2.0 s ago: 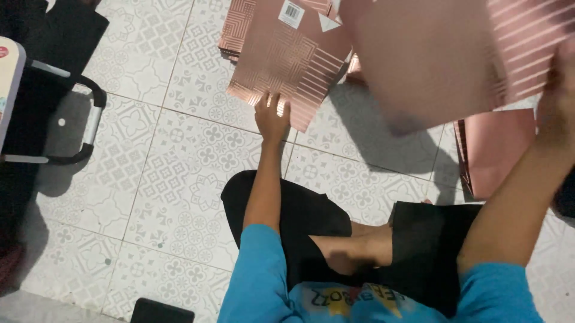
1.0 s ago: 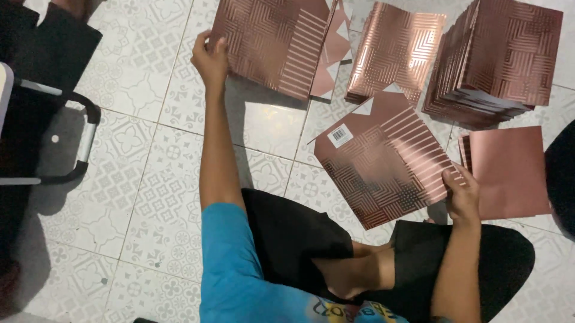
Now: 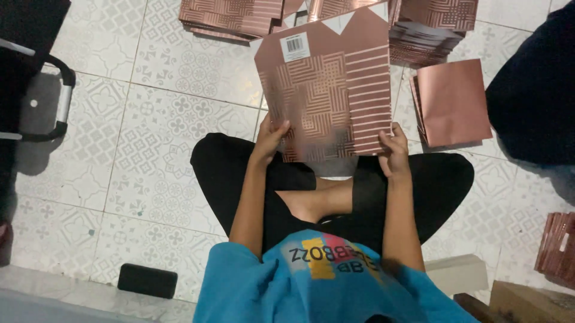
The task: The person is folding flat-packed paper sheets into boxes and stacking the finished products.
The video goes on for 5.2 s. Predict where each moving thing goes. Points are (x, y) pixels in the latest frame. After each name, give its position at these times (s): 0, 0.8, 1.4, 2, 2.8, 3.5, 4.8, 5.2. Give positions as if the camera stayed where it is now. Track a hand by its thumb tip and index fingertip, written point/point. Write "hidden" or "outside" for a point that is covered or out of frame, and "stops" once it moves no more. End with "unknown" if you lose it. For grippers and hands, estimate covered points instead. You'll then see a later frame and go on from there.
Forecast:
rose-gold patterned paper bag sheet: (328, 88) (363, 103) (352, 122) (365, 129) (342, 118) (341, 124) (347, 132) (347, 128)
left hand: (289, 120)/(279, 105) (248, 130)/(278, 122) (308, 148)/(284, 113) (296, 127)/(299, 101) (293, 113)/(278, 101) (292, 122)/(276, 116) (293, 131)/(285, 129) (300, 135)/(285, 120)
right hand: (384, 131)/(387, 127) (411, 125)/(410, 113) (441, 123)/(432, 113) (446, 121)/(440, 100) (399, 136)/(418, 115) (401, 132)/(412, 119) (402, 132)/(411, 120) (402, 130)/(409, 123)

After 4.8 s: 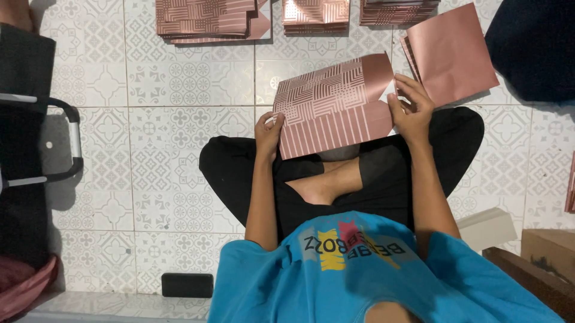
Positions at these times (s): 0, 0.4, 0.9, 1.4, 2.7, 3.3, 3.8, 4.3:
rose-gold patterned paper bag sheet: (334, 105) (334, 101) (330, 95) (338, 94) (333, 90) (332, 88) (330, 86) (324, 60)
left hand: (281, 114)/(275, 113) (288, 117)/(272, 105) (285, 114)/(264, 99) (288, 119)/(271, 99) (293, 117)/(274, 103) (283, 112)/(268, 87) (282, 106)/(266, 86) (280, 91)/(269, 94)
right hand: (388, 93)/(395, 79) (389, 92)/(395, 82) (403, 79)/(396, 78) (399, 84)/(401, 81) (385, 88)/(399, 61) (385, 89)/(391, 82) (379, 90)/(384, 76) (368, 82)/(370, 86)

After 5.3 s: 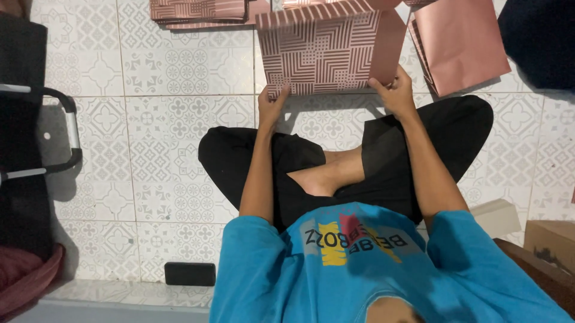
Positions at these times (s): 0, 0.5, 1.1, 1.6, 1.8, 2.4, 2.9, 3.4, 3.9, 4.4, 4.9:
rose-gold patterned paper bag sheet: (330, 50) (323, 58) (323, 64) (319, 71) (322, 77) (331, 124) (335, 142) (328, 112) (308, 84) (312, 76) (310, 74)
left hand: (291, 85)/(285, 86) (290, 84)/(280, 89) (317, 108)/(308, 87) (307, 108)/(313, 99) (314, 103)/(312, 98) (315, 129)/(319, 116) (315, 142)/(317, 133) (307, 100)/(310, 100) (305, 129)/(308, 129) (316, 133)/(314, 115) (317, 132)/(312, 110)
right hand: (369, 80)/(380, 63) (345, 103)/(344, 81) (329, 104)/(321, 92) (326, 100)/(324, 96) (331, 100)/(328, 94) (332, 115)/(333, 114) (335, 127)/(333, 124) (332, 98)/(332, 96) (319, 126)/(318, 125) (326, 129)/(321, 115) (363, 111)/(366, 93)

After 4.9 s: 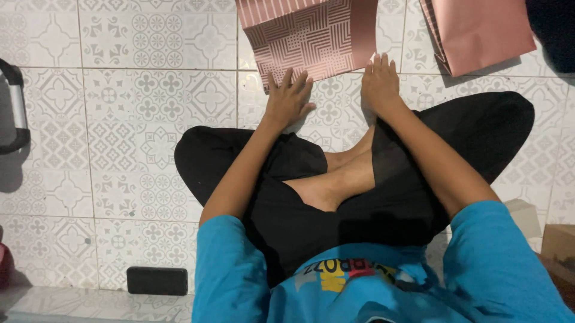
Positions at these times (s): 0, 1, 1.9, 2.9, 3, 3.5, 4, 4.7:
left hand: (315, 104)/(310, 78) (319, 111)/(315, 78) (318, 108)/(314, 81) (310, 99)/(308, 82) (311, 102)/(309, 80) (311, 101)/(309, 81) (270, 87)/(254, 64) (265, 85)/(254, 69)
right hand: (367, 83)/(371, 62) (387, 82)/(373, 72) (365, 90)/(358, 70) (330, 82)/(309, 64) (346, 75)/(324, 50) (326, 69)/(318, 62) (310, 79)/(296, 62) (296, 82)/(290, 62)

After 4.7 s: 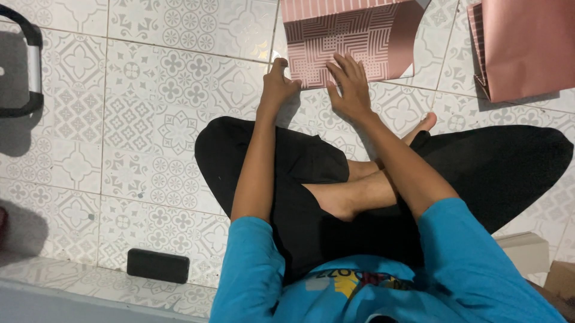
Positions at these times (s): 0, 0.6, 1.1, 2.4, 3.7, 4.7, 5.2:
rose-gold patterned paper bag sheet: (350, 38) (354, 32) (374, 41) (354, 51) (349, 53) (351, 50) (347, 48)
left hand: (295, 83)/(286, 64) (302, 71)/(302, 57) (305, 72)/(306, 65) (281, 90)/(282, 94) (267, 104)/(275, 99) (357, 86)/(354, 63) (362, 97)/(354, 68)
right hand: (330, 84)/(327, 63) (346, 69)/(341, 68) (356, 63)/(355, 64) (324, 103)/(323, 104) (316, 104)/(296, 96) (362, 86)/(361, 57) (350, 13)/outside

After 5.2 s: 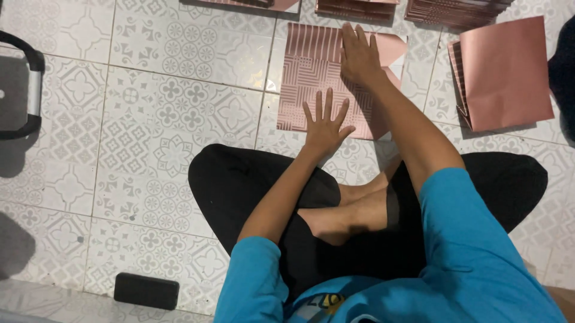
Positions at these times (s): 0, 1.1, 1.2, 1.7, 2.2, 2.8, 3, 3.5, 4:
rose-gold patterned paper bag sheet: (340, 81) (311, 87) (311, 87) (313, 87) (316, 88) (316, 88) (315, 87) (316, 87) (314, 92)
left hand: (354, 127)/(346, 100) (315, 95)/(283, 76) (319, 99)/(284, 77) (324, 103)/(320, 75) (354, 105)/(340, 76) (348, 101)/(342, 76) (347, 101)/(340, 76) (347, 100)/(344, 84) (210, 103)/(217, 94)
right hand: (343, 50)/(347, 25) (306, 126)/(308, 102) (317, 123)/(317, 101) (358, 114)/(360, 95) (356, 93)/(370, 71) (362, 89)/(374, 40) (360, 122)/(368, 67) (357, 158)/(362, 104) (354, 135)/(368, 96)

